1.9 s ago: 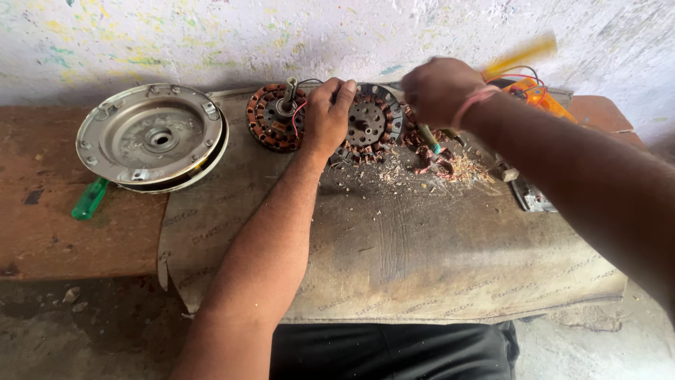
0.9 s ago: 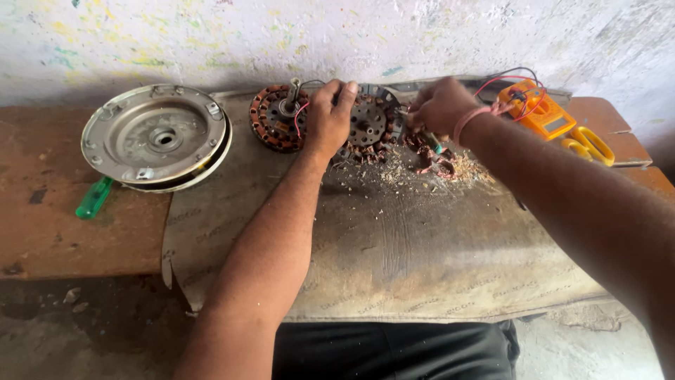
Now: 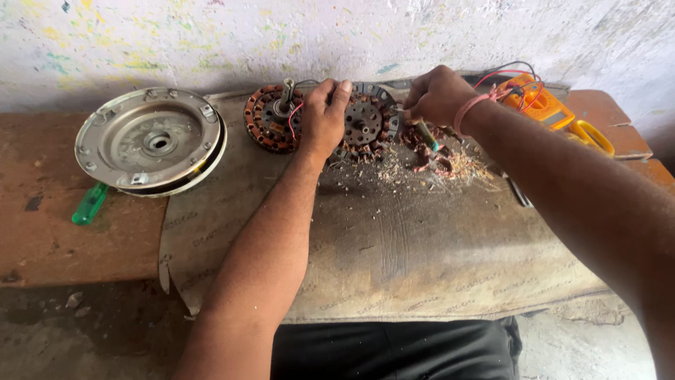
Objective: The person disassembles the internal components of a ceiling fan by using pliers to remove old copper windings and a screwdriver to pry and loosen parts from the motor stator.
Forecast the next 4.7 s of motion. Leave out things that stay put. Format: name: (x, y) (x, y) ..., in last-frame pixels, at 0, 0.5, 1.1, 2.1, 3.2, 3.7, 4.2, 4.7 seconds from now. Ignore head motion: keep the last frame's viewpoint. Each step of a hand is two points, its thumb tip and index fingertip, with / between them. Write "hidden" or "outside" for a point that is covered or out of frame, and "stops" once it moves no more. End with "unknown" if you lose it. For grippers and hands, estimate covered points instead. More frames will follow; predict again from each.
grey fan stator with partly stripped windings: (361, 121) (359, 124) (361, 121) (364, 129) (383, 141) (375, 154) (373, 159) (368, 153)
yellow-handled screwdriver: (415, 56) (413, 57) (490, 86) (463, 164) stops
green-handled cutting pliers: (426, 135) (426, 135) (426, 135) (457, 94) (518, 73) (513, 79) (511, 81) (502, 68)
left hand: (348, 81)/(345, 101) (348, 80)/(349, 98) (347, 79)/(347, 97) (370, 98)/(361, 107) (395, 159)/(390, 142) (378, 140)/(343, 125) (386, 142)/(377, 126) (379, 133)/(371, 129)
right hand: (407, 112)/(407, 113) (394, 117)/(397, 112) (462, 79)/(457, 79) (430, 124)/(437, 125) (459, 94)/(451, 99) (458, 92)/(451, 97) (462, 92)/(456, 98) (465, 105)/(453, 89)

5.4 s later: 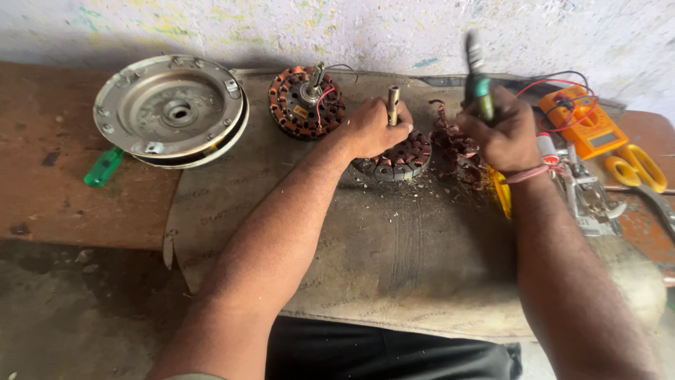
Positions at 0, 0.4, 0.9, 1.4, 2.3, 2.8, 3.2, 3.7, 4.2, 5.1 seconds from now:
green-handled cutting pliers: (479, 90) (478, 135) (476, 147) (469, 133) (485, 160) (474, 143) (461, 146) (472, 150) (480, 155) (478, 147)
right hand: (461, 120)/(465, 113) (499, 144)/(490, 123) (502, 161)/(489, 141) (512, 158)/(487, 129) (496, 180)/(481, 170) (497, 159)/(490, 128) (483, 161)/(472, 138) (486, 181)/(464, 164) (508, 184)/(479, 163) (505, 177)/(487, 168)

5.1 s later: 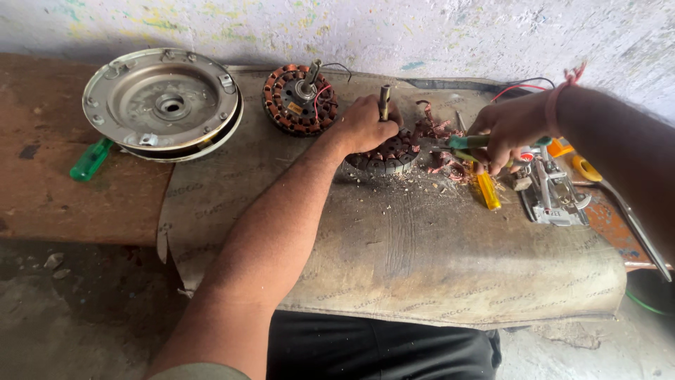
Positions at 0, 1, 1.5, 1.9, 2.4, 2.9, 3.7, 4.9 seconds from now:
green-handled cutting pliers: (464, 146) (461, 154) (460, 155) (453, 153) (461, 158) (499, 116) (485, 119) (474, 122)
left hand: (392, 130)/(395, 128) (391, 131)/(394, 129) (391, 131)/(396, 128) (391, 131)/(395, 127) (390, 130)/(394, 125) (393, 130)/(395, 126) (401, 129)/(376, 121) (410, 127)/(393, 135)
right hand: (489, 173)/(472, 165) (489, 169)/(477, 169) (489, 169)/(473, 162) (480, 175)/(475, 159) (481, 185)/(469, 188) (520, 138)/(523, 125) (471, 128)/(492, 118) (466, 144)/(478, 120)

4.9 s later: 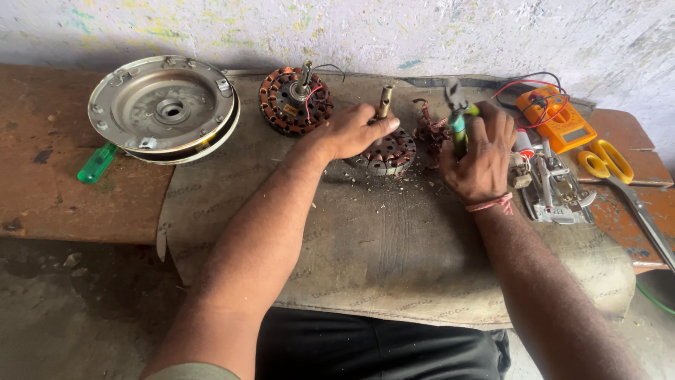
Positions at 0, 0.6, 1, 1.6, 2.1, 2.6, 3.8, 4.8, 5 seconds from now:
green-handled cutting pliers: (460, 117) (457, 152) (453, 152) (448, 150) (445, 154) (433, 139) (449, 168) stops
right hand: (453, 140)/(464, 116) (482, 160)/(461, 141) (482, 167)/(455, 149) (474, 158)/(465, 141) (471, 163)/(455, 149) (463, 131)/(432, 112) (456, 190)/(463, 193) (479, 205)/(467, 181) (477, 201)/(468, 182)

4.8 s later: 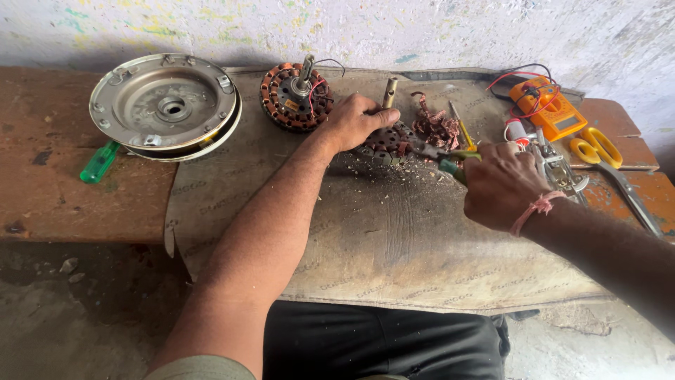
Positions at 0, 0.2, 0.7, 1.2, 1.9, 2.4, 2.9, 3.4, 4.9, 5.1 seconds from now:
grey fan stator with partly stripped windings: (384, 140) (385, 140) (385, 140) (388, 143) (386, 139) (383, 138) (389, 145) (389, 139) (378, 126) (377, 130)
yellow-handled screwdriver: (469, 141) (469, 141) (469, 141) (469, 141) (469, 141) (469, 141) (469, 141) (469, 141) outside (664, 135)
green-handled cutting pliers: (450, 161) (450, 158) (442, 157) (456, 157) (452, 156) (454, 156) (502, 126) stops
left hand: (399, 117)/(384, 123) (399, 118)/(384, 123) (399, 118)/(387, 123) (401, 121)/(383, 127) (401, 119)/(382, 129) (401, 121)/(381, 132) (402, 122)/(372, 122) (413, 112)/(372, 118) (397, 83)/(392, 87) (393, 88)/(393, 82)
right hand: (482, 191)/(469, 169) (480, 188)/(471, 170) (468, 187)/(467, 172) (475, 182)/(466, 180) (477, 174)/(459, 159) (473, 182)/(467, 184) (516, 154)/(516, 158) (501, 147)/(512, 129) (579, 105)/(586, 98) (546, 112)/(556, 96)

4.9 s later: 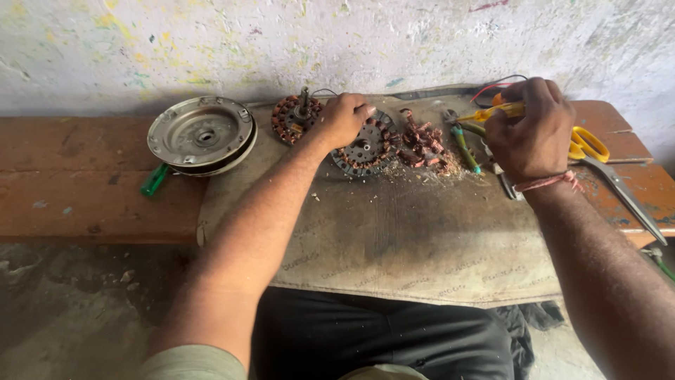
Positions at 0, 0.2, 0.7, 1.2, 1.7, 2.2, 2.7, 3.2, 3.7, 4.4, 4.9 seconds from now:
yellow-handled screwdriver: (496, 111) (492, 118) (473, 113) (423, 57) (415, 72) (400, 75) (380, 97) (409, 68) (369, 99) (366, 98) (381, 67)
left hand: (374, 109)/(372, 112) (372, 113)/(373, 108) (377, 120)/(390, 113) (375, 120)/(386, 119) (378, 113)/(390, 114) (381, 114)/(391, 116) stops
right hand: (508, 111)/(510, 105) (484, 119)/(489, 106) (449, 120)/(456, 122) (415, 92)/(423, 83) (416, 106)/(421, 100) (407, 106)/(412, 103) (388, 115)/(392, 111) (419, 91)/(420, 95) (381, 117)/(386, 113) (391, 119)/(386, 115) (394, 98)/(398, 97)

